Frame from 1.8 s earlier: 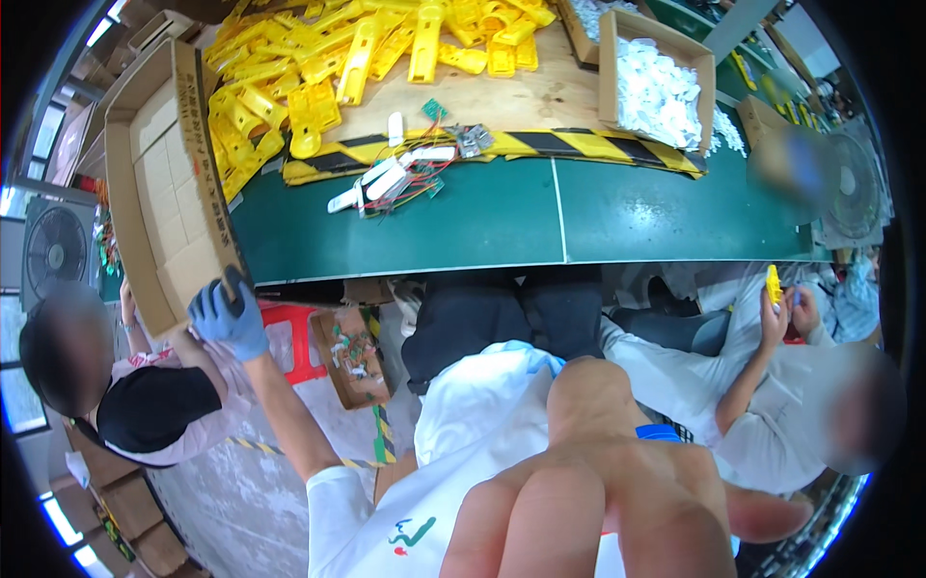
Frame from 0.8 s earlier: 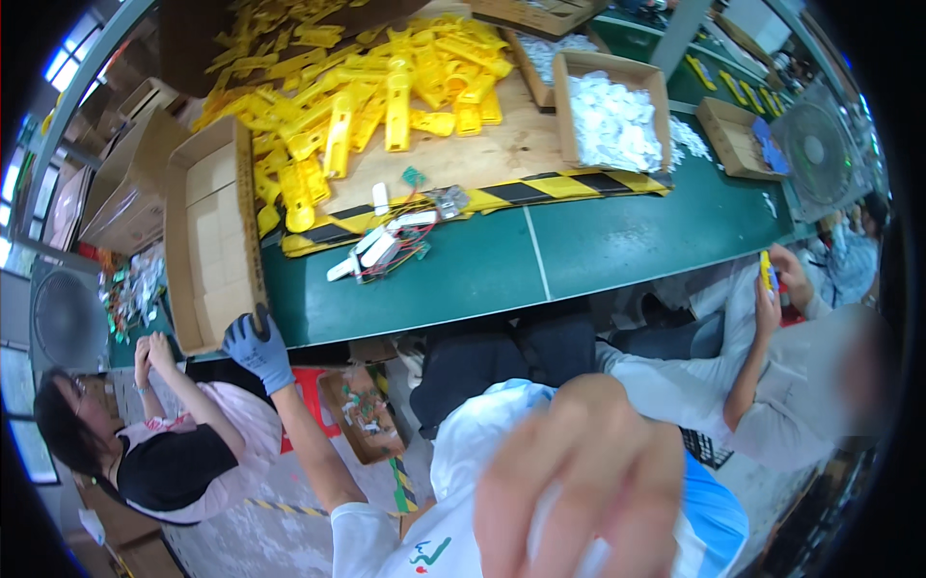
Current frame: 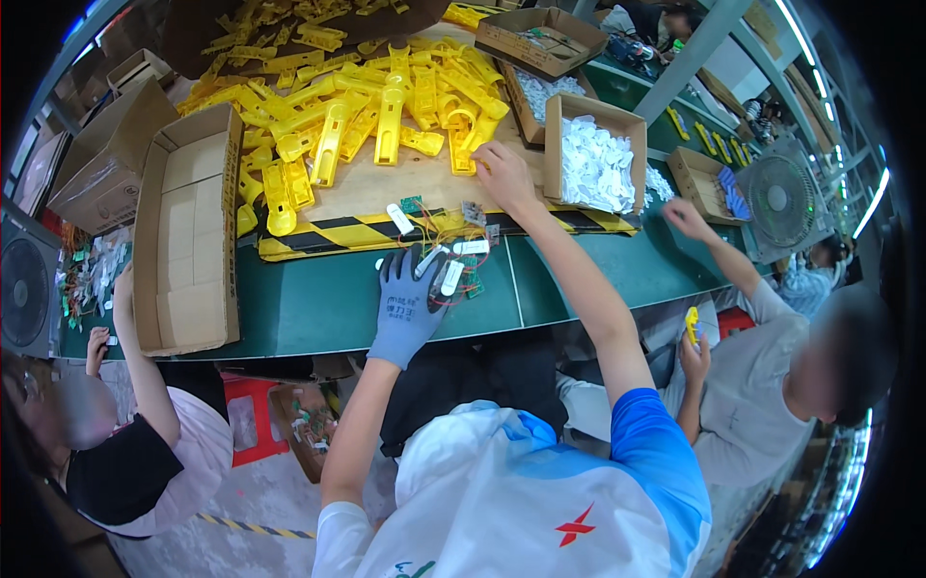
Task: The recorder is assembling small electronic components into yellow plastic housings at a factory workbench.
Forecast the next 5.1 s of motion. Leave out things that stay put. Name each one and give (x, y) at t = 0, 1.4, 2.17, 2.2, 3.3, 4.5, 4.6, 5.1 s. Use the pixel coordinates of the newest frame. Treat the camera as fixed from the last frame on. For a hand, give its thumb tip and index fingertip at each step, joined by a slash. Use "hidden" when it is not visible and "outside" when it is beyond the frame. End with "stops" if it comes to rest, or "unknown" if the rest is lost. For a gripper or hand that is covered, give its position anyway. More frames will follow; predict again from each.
yellow plastic housing: (477, 133) (355, 270) (367, 278) (367, 280) (377, 288) (462, 275) (453, 265) (442, 288)
wired circuit board with white module: hidden hidden hidden hidden (513, 170) (529, 324) (526, 368) (520, 296)
left hand: (443, 301)/(438, 254) (377, 270)/(370, 253) (396, 286)/(384, 267) (396, 288)/(384, 268) (405, 296)/(408, 278) (473, 264)/(488, 266) (479, 264)/(490, 262) (487, 302)/(474, 272)
right hand: (479, 165)/(476, 157) (708, 393)/(684, 382) (676, 447)/(600, 442) (674, 446)/(598, 442) (519, 174)/(521, 162) (547, 337)/(534, 321) (553, 369)/(537, 347) (526, 299)/(520, 296)

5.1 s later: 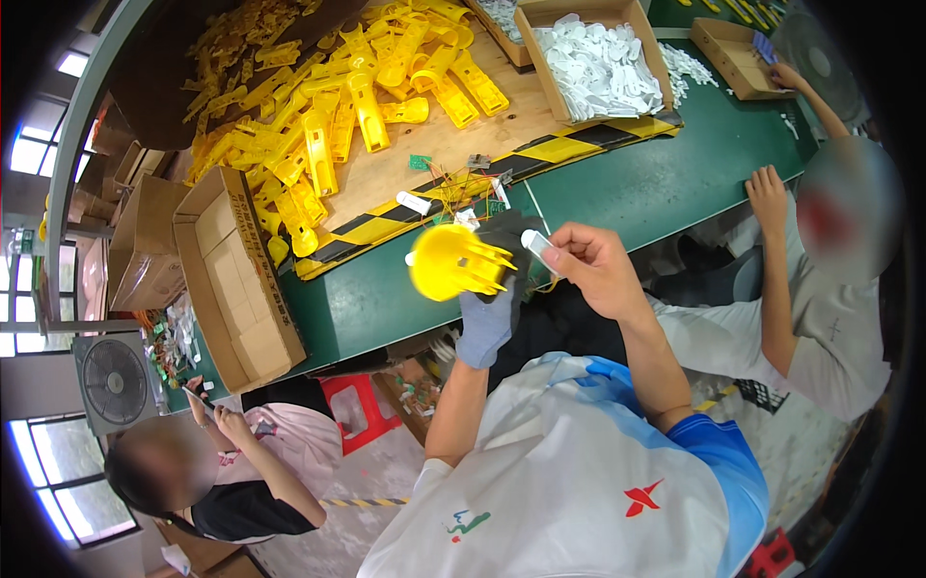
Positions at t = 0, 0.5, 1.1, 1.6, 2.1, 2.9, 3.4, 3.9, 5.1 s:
yellow plastic housing: (460, 263) (454, 286) (506, 310) (483, 293) (414, 248) (507, 243) (505, 248) (504, 254) (521, 275)
wired circuit board with white module: (541, 253) (533, 257) (553, 262) (552, 254) (527, 258) (537, 251) (540, 250) (540, 257) (523, 261)
left hand: (512, 264)/(490, 236) (514, 261)/(507, 238) (537, 278)/(536, 254) (534, 271)/(517, 242) (452, 238)/(429, 223) (528, 257)/(508, 233) (532, 262)/(506, 239) (533, 266)/(502, 246) (512, 266)/(520, 256)
right hand: (546, 256)/(543, 251) (536, 259)/(540, 249) (566, 245)/(562, 244) (552, 233)/(555, 229) (556, 291)/(555, 270) (515, 230)/(538, 255) (551, 258)/(531, 240) (554, 257)/(546, 247) (539, 257)/(538, 251)

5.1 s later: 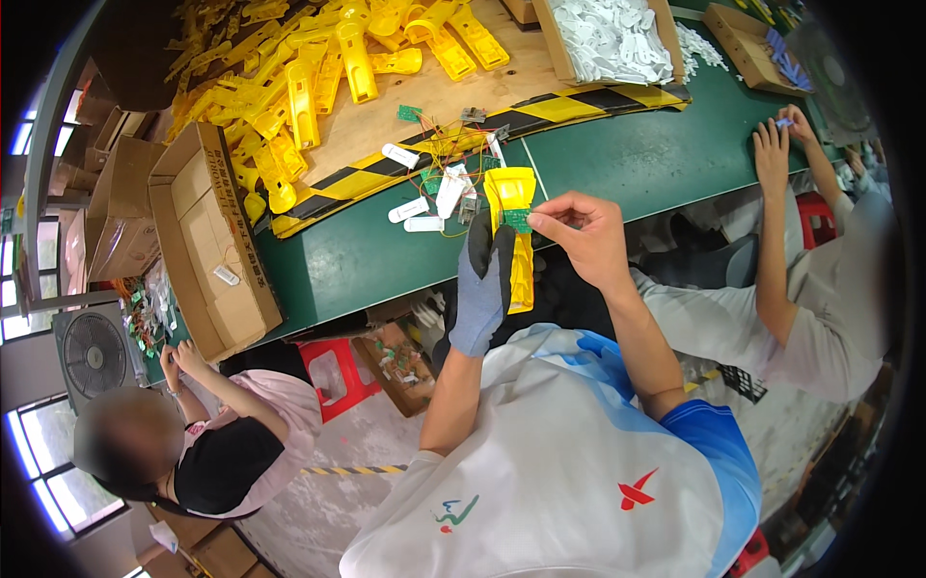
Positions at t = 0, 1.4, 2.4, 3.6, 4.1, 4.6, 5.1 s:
yellow plastic housing: (514, 237) (495, 247) (509, 223) (516, 224) (520, 228) (550, 242) (553, 249)
wired circuit board with white module: (517, 221) (491, 232) (511, 205) (519, 207) (524, 213) (557, 228) (559, 235)
small white plastic button piece: hidden (626, 66) (524, 203) (528, 207) (531, 212) (562, 230) (566, 235)
left hand: (505, 226)/(512, 216) (492, 237)/(460, 204) (505, 219)/(490, 173) (510, 218)/(503, 184) (519, 228)/(516, 204) (547, 238)/(548, 218) (553, 244)/(554, 225)
right hand: (534, 218)/(533, 212) (627, 71)/(629, 68) (527, 221)/(519, 193) (531, 229)/(524, 191) (536, 235)/(530, 196) (567, 251)/(560, 210) (570, 257)/(564, 215)

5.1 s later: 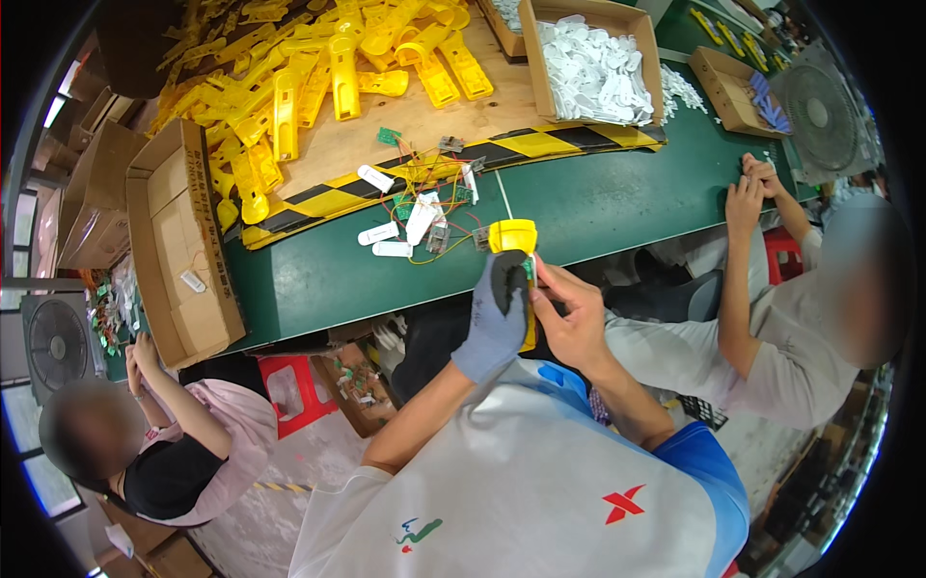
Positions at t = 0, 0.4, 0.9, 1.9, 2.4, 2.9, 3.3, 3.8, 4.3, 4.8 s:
yellow plastic housing: (519, 282) (586, 262) (704, 196) hidden hidden hidden hidden hidden hidden hidden
wired circuit board with white module: (527, 269) (588, 264) (706, 182) hidden hidden hidden hidden hidden hidden hidden
wired circuit board with white module: hidden hidden (478, 179) (488, 158) (469, 219) (547, 243) (575, 270) (559, 233) (546, 229) (449, 229)
heap of yellow plastic housings: (292, 81) (292, 81) (292, 81) (292, 81) (292, 81) (292, 81) (306, 50) (347, 84) (359, 90) (359, 90)
left hand: (520, 277)/(523, 260) (569, 300)/(559, 245) (352, 184)/(343, 165) (497, 264)/(523, 256) (486, 237)/(495, 218) (469, 222)/(460, 196) (303, 58)/(255, 57) (342, 71)/(311, 69) (295, 92)/(278, 92) (348, 210)/(337, 175)
right hand: (536, 291)/(534, 251) (598, 279)/(602, 226) (637, 164)/(649, 143) (496, 170)/(493, 154) (548, 298)/(546, 272) (545, 246)/(533, 237) (577, 265)/(564, 256) (561, 227)/(551, 224) (548, 230)/(539, 223) (466, 238)/(459, 223)

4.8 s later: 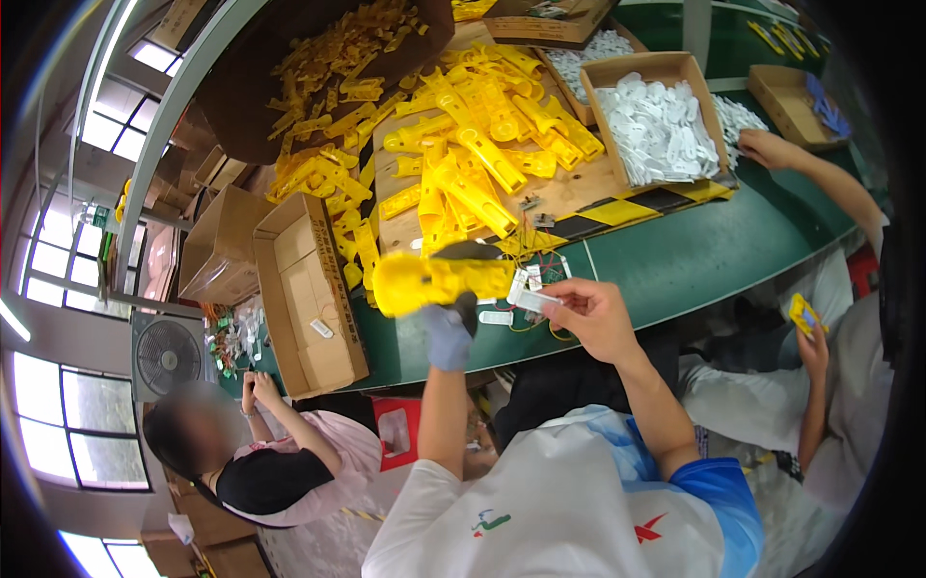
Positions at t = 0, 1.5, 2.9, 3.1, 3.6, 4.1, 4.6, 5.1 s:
yellow plastic housing: (441, 282) (471, 304) (538, 328) (540, 329) (534, 329) (538, 331) (543, 333) (545, 336)
wired circuit board with white module: (535, 301) (547, 334) (550, 318) (553, 322) (539, 321) stops
left hand: (452, 287)/(443, 254) (497, 317)/(469, 267) (537, 312)/(545, 310) (541, 318)/(545, 310) (500, 310)/(540, 311) (514, 313)/(543, 317) (531, 316)/(549, 320) (530, 326)/(544, 324)
right hand: (550, 307)/(545, 295) (615, 325)/(598, 295) (556, 312)/(554, 313) (562, 320)/(559, 317) (550, 326)/(548, 317) (555, 313)/(551, 306) (556, 309)/(555, 307) (559, 319)/(559, 320)

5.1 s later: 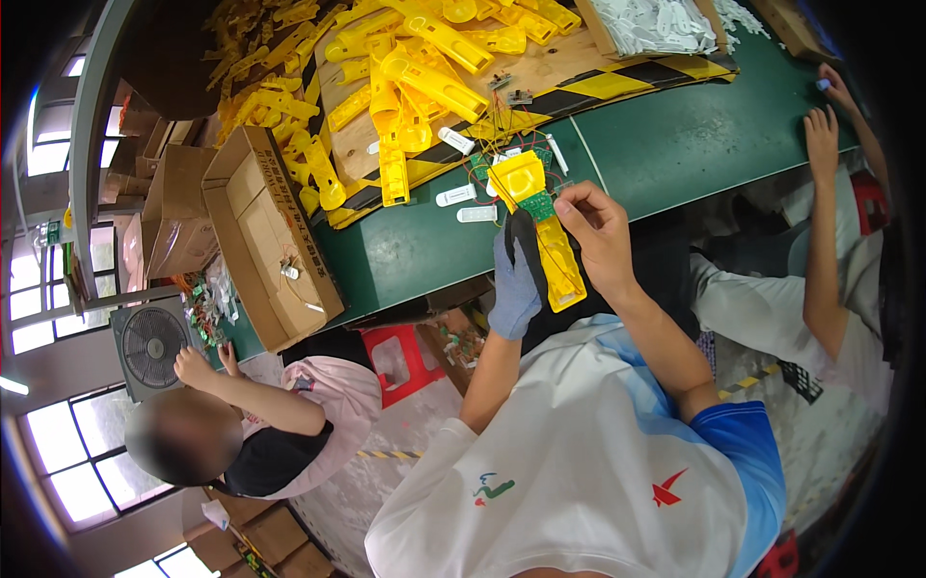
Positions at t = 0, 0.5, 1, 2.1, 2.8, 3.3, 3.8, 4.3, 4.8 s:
yellow plastic housing: (541, 230) (554, 241) (555, 248) (566, 254) (553, 250) (578, 266) (571, 211) (573, 208) (579, 202)
wired circuit board with white module: (537, 207) (549, 219) (555, 228) (564, 234) (548, 237) (574, 254) (572, 197) (575, 191) (582, 185)
small white plastic button piece: hidden hidden hidden hidden hidden (704, 27) (596, 184) (585, 189) (592, 185)
left hand: (522, 219)/(538, 216) (531, 234)/(544, 221) (540, 240)/(552, 234) (562, 247)/(550, 223) (553, 244)/(544, 228) (576, 262)/(554, 214) (567, 208)/(554, 180) (576, 209)/(565, 181) (583, 202)/(569, 175)
right hand: (556, 206)/(556, 208) (569, 221)/(572, 222) (572, 229)/(577, 234) (582, 236)/(587, 242) (673, 117)/(673, 120) (707, 36)/(708, 29) (604, 190)/(602, 183) (594, 204)/(600, 211) (597, 202)/(591, 187)

